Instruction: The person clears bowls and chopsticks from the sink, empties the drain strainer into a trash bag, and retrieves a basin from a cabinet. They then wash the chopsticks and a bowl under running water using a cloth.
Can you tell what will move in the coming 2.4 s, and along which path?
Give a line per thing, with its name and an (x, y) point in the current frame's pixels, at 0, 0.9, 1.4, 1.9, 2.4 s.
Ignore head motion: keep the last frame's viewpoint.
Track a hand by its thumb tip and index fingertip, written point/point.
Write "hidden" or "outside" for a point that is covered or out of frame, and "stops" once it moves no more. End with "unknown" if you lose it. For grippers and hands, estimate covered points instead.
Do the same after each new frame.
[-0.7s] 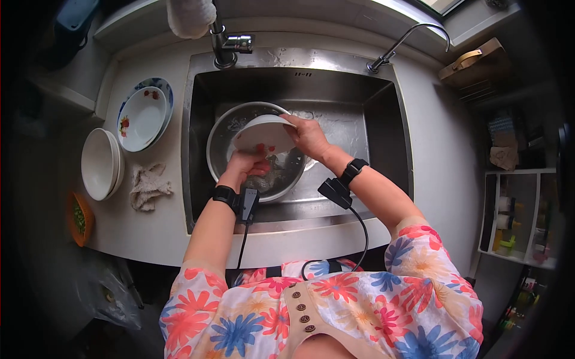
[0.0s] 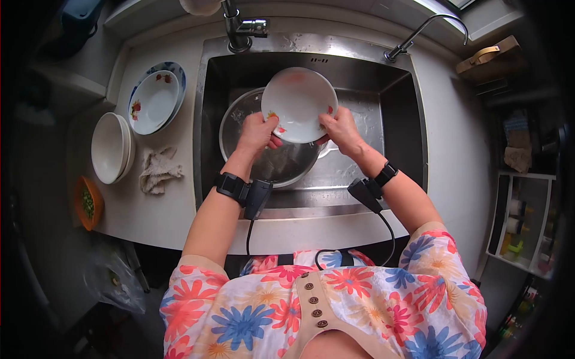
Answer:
white bowl with red flower pattern: (299, 105) (411, 82) (445, 109) stops
gray mesh dishcloth: hidden (283, 154) (279, 164) (295, 139) (302, 132)
left hand: (277, 117)/(278, 122) (272, 169)/(272, 158) (277, 165)/(277, 164) (293, 115)/(299, 117) (294, 131)/(295, 123)
right hand: (322, 116)/(315, 116) (417, 104)/(412, 100) (442, 122)/(439, 121) (364, 140)/(361, 125) (319, 114)/(315, 124)

